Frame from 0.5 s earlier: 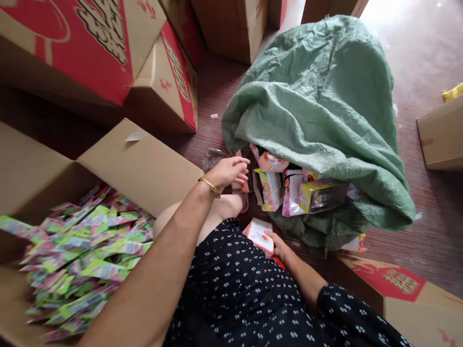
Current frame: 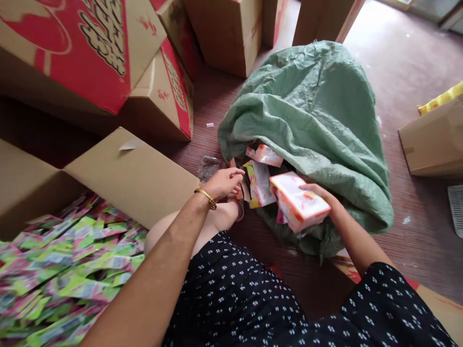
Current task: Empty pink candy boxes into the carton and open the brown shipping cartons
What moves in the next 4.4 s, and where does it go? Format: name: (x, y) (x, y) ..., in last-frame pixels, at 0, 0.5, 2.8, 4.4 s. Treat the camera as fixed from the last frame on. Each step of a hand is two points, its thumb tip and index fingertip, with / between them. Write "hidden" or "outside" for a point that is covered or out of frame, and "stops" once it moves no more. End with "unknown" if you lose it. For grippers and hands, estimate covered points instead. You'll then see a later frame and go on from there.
green woven sack: (311, 120) (315, 101) hidden (281, 111)
white and orange-pink candy box: (299, 200) (275, 161) hidden hidden
left hand: (242, 179)/(248, 176) (250, 180)/(255, 178) (223, 161)/(230, 160) (165, 157)/(162, 145)
right hand: (300, 188)/(295, 193) (329, 133)/(347, 119) unknown

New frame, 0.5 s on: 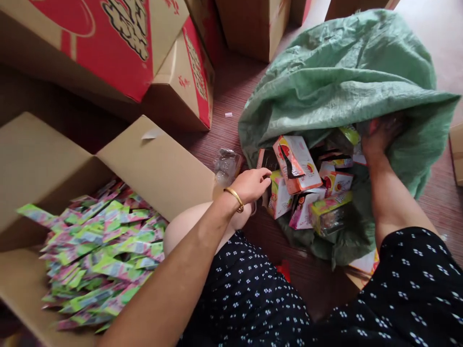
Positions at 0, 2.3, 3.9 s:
green woven sack: (351, 92) hidden (311, 104)
left hand: (267, 182)/(273, 181) (240, 160)/(248, 159) (182, 151)/(180, 138)

